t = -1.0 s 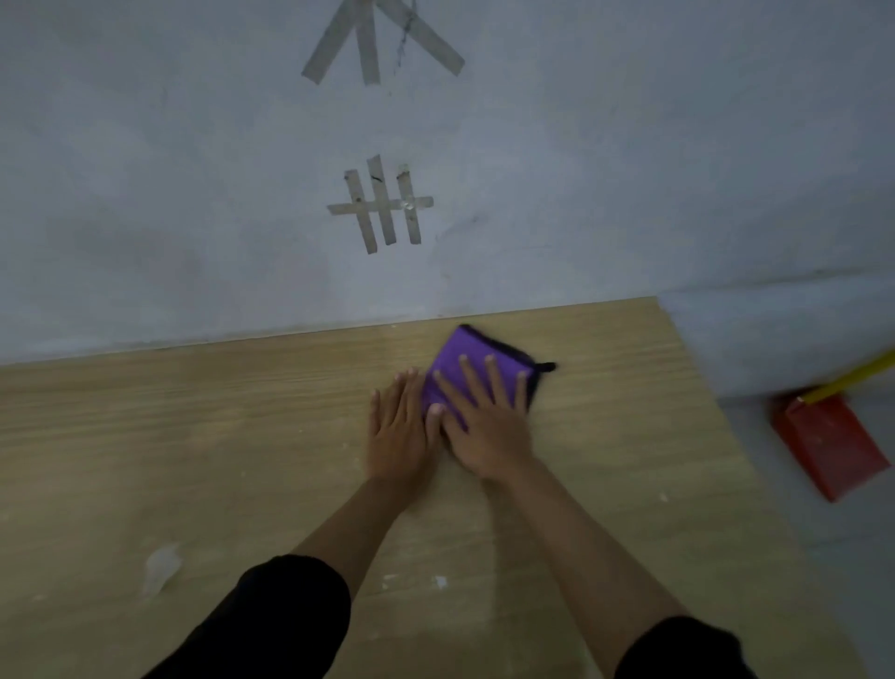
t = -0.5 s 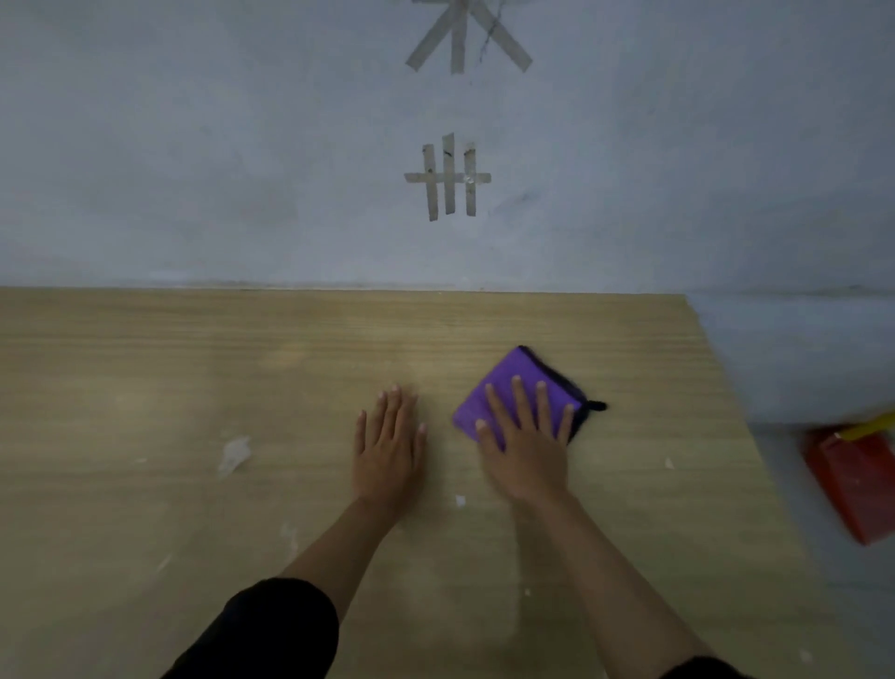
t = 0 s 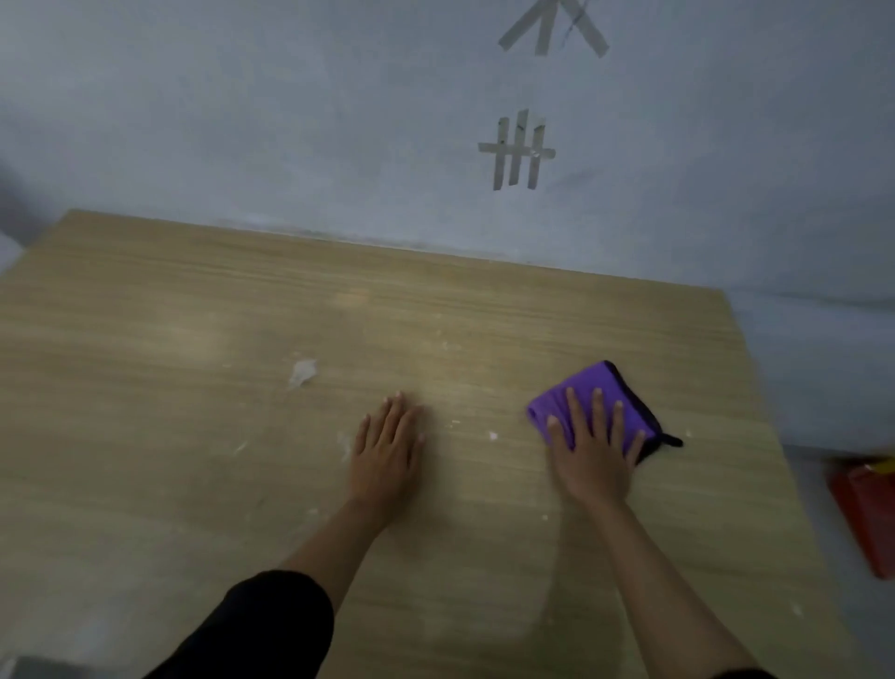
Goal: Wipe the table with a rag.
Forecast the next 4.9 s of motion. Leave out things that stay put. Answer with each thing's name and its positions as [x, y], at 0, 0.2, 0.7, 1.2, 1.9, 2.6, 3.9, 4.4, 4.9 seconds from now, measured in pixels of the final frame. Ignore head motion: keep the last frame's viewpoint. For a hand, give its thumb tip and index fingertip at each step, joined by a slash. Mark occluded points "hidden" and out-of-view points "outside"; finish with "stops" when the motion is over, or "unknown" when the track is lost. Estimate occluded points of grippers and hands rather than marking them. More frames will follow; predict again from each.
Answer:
purple rag with black trim: [597, 416] [508, 449] [465, 453] [254, 486] [225, 462] [253, 377] [144, 324] [61, 345] outside
left hand: [416, 426]/[410, 420] [390, 449]/[385, 433] [241, 488]/[252, 475] [84, 557]/[109, 522] outside [20, 461]/[47, 420] [169, 323]/[179, 305] [72, 356]/[103, 347] outside
right hand: [555, 419]/[574, 391] [464, 476]/[479, 437] [415, 457]/[442, 424] [212, 523]/[234, 473] [173, 469]/[215, 429] [210, 381]/[249, 357] [184, 285]/[181, 283] [131, 345]/[149, 324] [47, 393]/[71, 366]

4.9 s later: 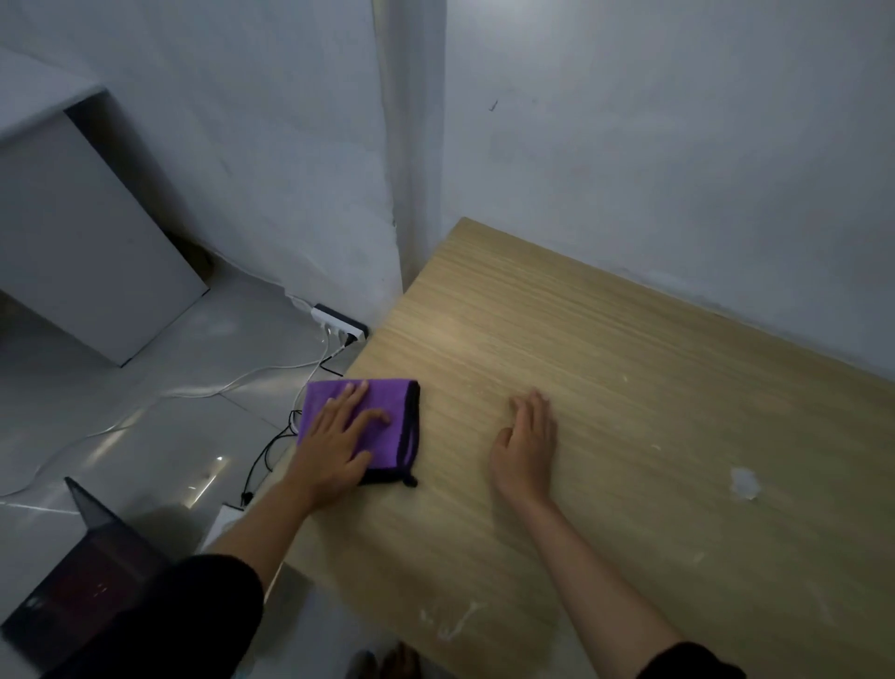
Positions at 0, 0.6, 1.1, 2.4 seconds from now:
purple rag with black trim: [361, 430] [409, 451] [429, 446] [517, 263]
left hand: [368, 455]/[389, 415] [403, 427]/[411, 417] [448, 394]/[455, 388] [503, 273]/[500, 258]
right hand: [514, 431]/[513, 401] [440, 439]/[470, 405] [458, 401]/[479, 378] [532, 286]/[539, 275]

